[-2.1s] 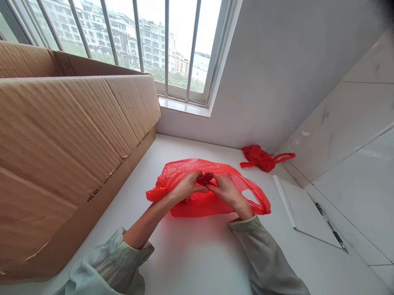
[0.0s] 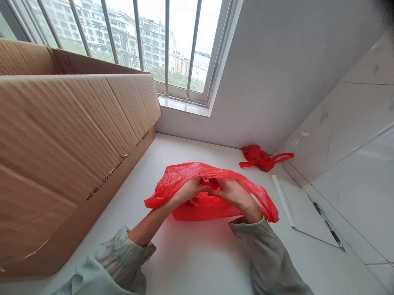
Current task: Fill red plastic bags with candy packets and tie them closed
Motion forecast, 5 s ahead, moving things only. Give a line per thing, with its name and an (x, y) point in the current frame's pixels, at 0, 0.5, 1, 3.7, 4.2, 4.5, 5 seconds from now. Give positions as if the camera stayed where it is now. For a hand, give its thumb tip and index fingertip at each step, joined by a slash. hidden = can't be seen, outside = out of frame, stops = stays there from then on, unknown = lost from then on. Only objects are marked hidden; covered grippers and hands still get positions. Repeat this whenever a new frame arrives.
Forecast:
red plastic bag: (208, 198) (208, 198) (208, 198) (211, 192) (233, 187) (223, 186) (229, 194)
right hand: (212, 190)/(205, 187) (215, 176)/(211, 178) (216, 177)/(212, 178) (257, 191)/(246, 173) (310, 151)/(338, 127) (295, 155)/(298, 140) (296, 159)/(286, 153)

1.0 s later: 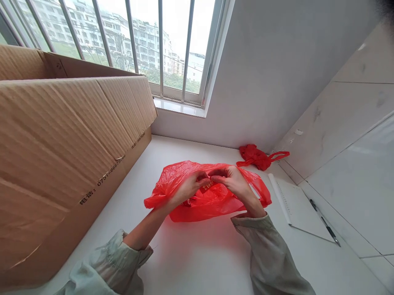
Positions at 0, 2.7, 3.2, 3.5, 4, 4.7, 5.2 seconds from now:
red plastic bag: (206, 199) (206, 192) (224, 187) (217, 187) (220, 194) (202, 205) (211, 190)
left hand: (215, 178)/(208, 186) (179, 160)/(174, 165) (177, 129)/(167, 126) (176, 145)/(169, 147) (176, 135)/(169, 129) (204, 159)/(203, 145) (169, 188)/(175, 149)
right hand: (212, 178)/(208, 179) (252, 191)/(242, 173) (301, 149)/(327, 126) (288, 154)/(290, 139) (288, 158)/(279, 152) (266, 156)/(265, 158) (281, 152)/(279, 149)

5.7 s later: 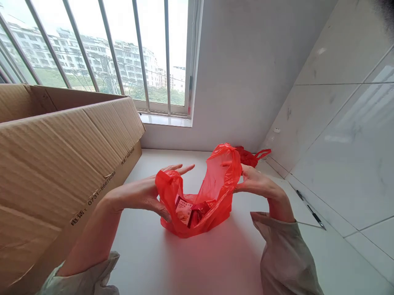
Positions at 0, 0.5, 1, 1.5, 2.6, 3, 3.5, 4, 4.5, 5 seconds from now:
red plastic bag: (200, 205) (196, 205) (198, 209) (197, 213) (188, 212) (188, 211) (194, 212) (192, 209) (187, 205) (187, 205)
left hand: (176, 219)/(194, 181) (195, 176)/(191, 197) (207, 193)/(193, 189) (199, 165)/(196, 193) (192, 163)/(201, 182) (193, 163)/(199, 188) (197, 170)/(195, 186) (197, 173)/(199, 181) (178, 183)/(171, 195) (161, 203)/(157, 206)
right hand: (226, 191)/(225, 179) (217, 170)/(219, 167) (217, 171)/(210, 171) (203, 183)/(203, 183) (206, 203)/(198, 212) (205, 181)/(199, 175) (197, 193)/(190, 180) (201, 174)/(200, 183) (213, 176)/(214, 180) (213, 184)/(213, 188)

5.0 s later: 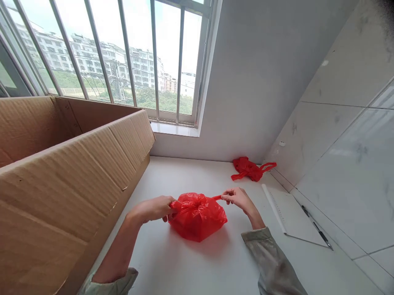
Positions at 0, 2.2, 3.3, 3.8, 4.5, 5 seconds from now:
red plastic bag: (252, 170) hidden (248, 173) (196, 195) (193, 211) (186, 205)

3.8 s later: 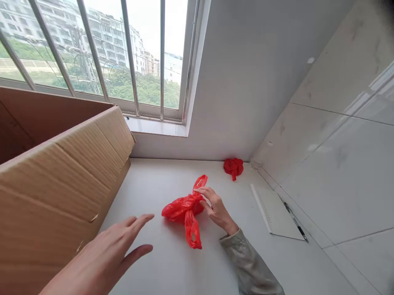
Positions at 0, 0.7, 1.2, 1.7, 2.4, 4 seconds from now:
red plastic bag: (186, 209) (183, 228) (175, 222) (177, 229) (191, 213) (174, 232)
right hand: (203, 200)/(195, 192) (194, 220)/(190, 219) (214, 212)/(214, 214) (189, 215)/(185, 212) (225, 195)/(227, 183) (207, 195)/(210, 206)

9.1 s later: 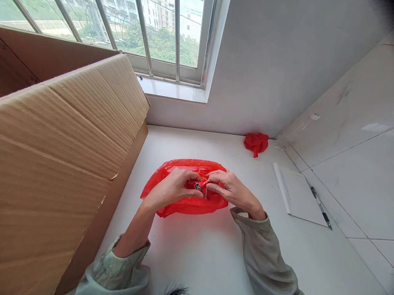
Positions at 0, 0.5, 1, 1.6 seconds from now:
red candy packet with black and white lettering: (199, 186) (193, 181) (198, 182) (203, 184)
left hand: (205, 192)/(192, 194) (200, 184)/(186, 188) (201, 172)/(200, 177) (199, 185)/(193, 198)
right hand: (207, 183)/(214, 197) (212, 179)/(204, 181) (210, 180)/(197, 176) (209, 173)/(221, 187)

